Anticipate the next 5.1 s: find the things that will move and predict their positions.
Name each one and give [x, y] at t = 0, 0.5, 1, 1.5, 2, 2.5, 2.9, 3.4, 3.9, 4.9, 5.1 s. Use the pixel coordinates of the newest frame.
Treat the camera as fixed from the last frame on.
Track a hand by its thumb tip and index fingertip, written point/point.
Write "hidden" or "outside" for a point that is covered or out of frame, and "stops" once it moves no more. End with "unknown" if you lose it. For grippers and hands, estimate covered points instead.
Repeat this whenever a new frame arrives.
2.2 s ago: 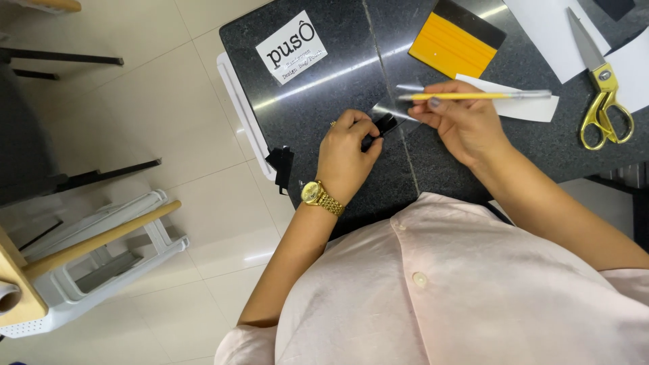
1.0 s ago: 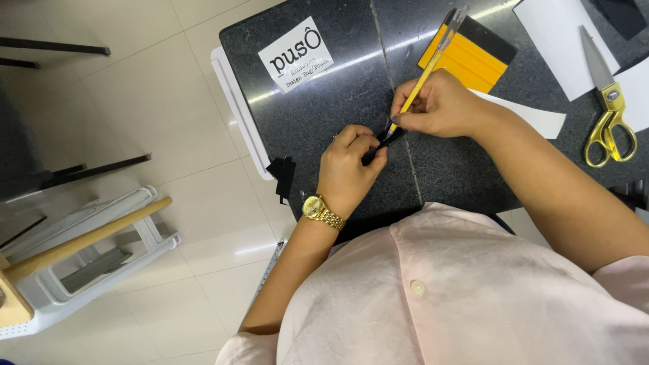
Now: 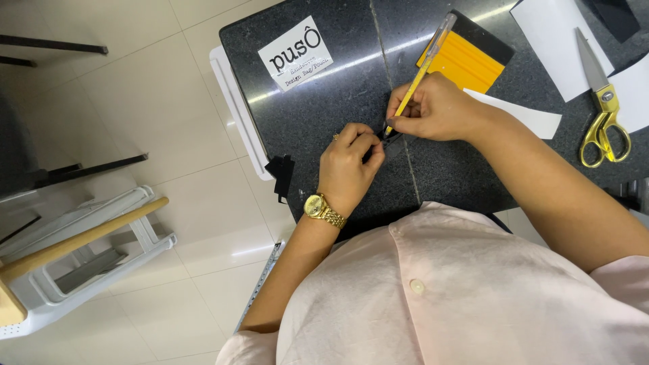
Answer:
yellow craft knife: [420, 76] [434, 65] [475, 49] [436, 190] [436, 184] [434, 183] [435, 184] [435, 183] [436, 184] [436, 184] [431, 190]
clear plastic film sheet: [388, 139] [395, 134] [396, 126] stops
right hand: [391, 124]/[396, 126] [393, 111]/[395, 111] [452, 52]/[440, 41] [409, 174]/[400, 167] [403, 166]/[397, 164] stops

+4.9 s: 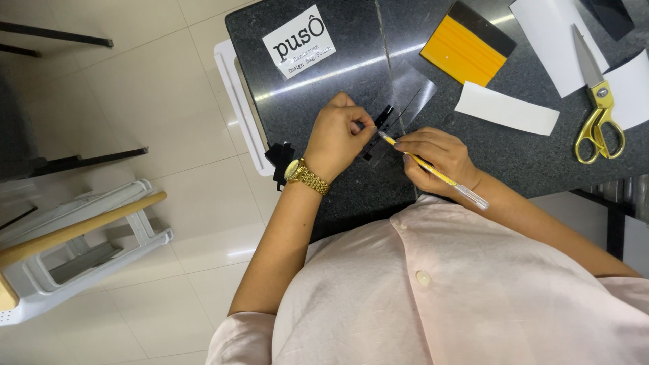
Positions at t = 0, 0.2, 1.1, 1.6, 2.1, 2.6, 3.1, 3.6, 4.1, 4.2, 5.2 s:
yellow craft knife: [433, 169] [428, 175] [429, 176] [434, 175] [432, 169] [422, 172] stops
left hand: [370, 129]/[371, 129] [370, 129]/[371, 129] [368, 126]/[369, 127] [368, 125]/[368, 125] [368, 121]/[368, 123] [369, 121]/[366, 123] [369, 119]/[367, 122] [369, 118]/[367, 121] [370, 116]/[366, 119] [370, 116]/[367, 119] [368, 110]/[364, 113]

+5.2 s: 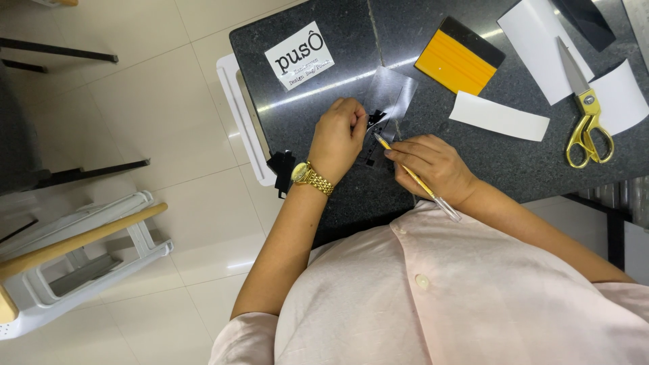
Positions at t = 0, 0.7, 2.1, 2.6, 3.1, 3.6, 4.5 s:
yellow craft knife: [417, 177] [420, 171] [425, 162] stops
small black vinyl strip: [374, 119] [373, 117] [369, 109] [359, 102] [351, 102] [284, 160] [281, 162]
left hand: [365, 119]/[362, 122] [364, 117]/[360, 120] [356, 112]/[355, 115] [345, 105]/[348, 107] [340, 108]/[342, 108] [274, 160]/[276, 159] [283, 174]/[268, 180]
right hand: [396, 159]/[389, 157] [400, 151]/[390, 148] [400, 141]/[393, 137] [403, 145]/[395, 142] stops

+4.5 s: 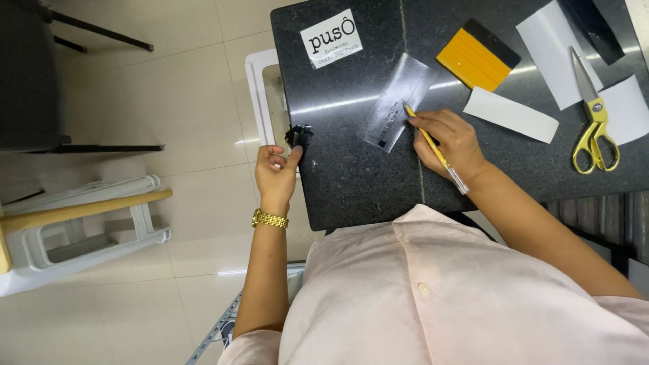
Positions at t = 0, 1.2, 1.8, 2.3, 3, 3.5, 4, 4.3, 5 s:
yellow craft knife: [435, 148] [471, 132] [458, 133] [445, 139] stops
clear plastic film sheet: [399, 103] [394, 111] stops
left hand: [298, 148]/[283, 153] [389, 125]/[379, 121] [400, 123]/[388, 106] stops
right hand: [418, 127]/[410, 124] [448, 105]/[442, 99] [408, 108]/[412, 108] [404, 111]/[405, 116] stops

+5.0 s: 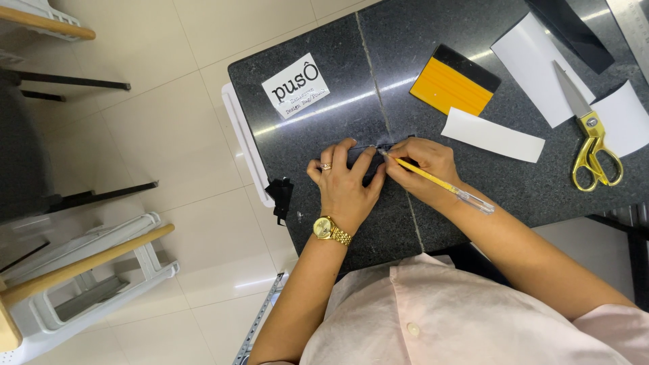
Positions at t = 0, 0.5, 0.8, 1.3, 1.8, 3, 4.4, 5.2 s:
yellow craft knife: [436, 180] [436, 180] [438, 178] [441, 171] [442, 165] [460, 143] [441, 184] [441, 185]
right hand: [386, 154]/[388, 158] [385, 155]/[387, 159] [387, 154]/[388, 158] [388, 151]/[390, 155] [390, 147]/[393, 155] [400, 135]/[403, 130] [389, 159]/[394, 164] [389, 159]/[394, 163]

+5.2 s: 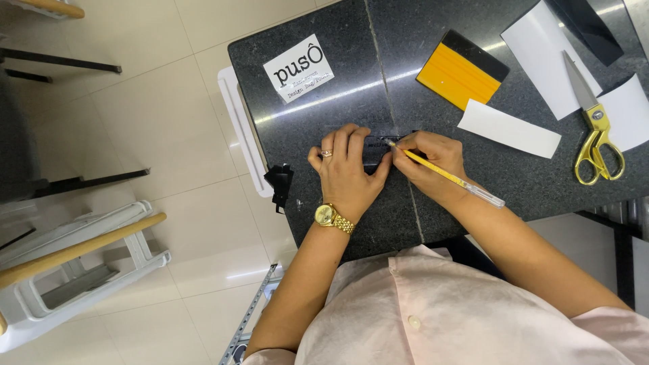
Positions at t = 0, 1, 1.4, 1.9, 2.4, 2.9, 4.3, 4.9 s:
yellow craft knife: [445, 173] [447, 166] [445, 166] [448, 160] [447, 161] [448, 156] stops
right hand: [393, 147]/[398, 150] [397, 139]/[400, 142] [394, 143]/[397, 144] [396, 141]/[397, 140] stops

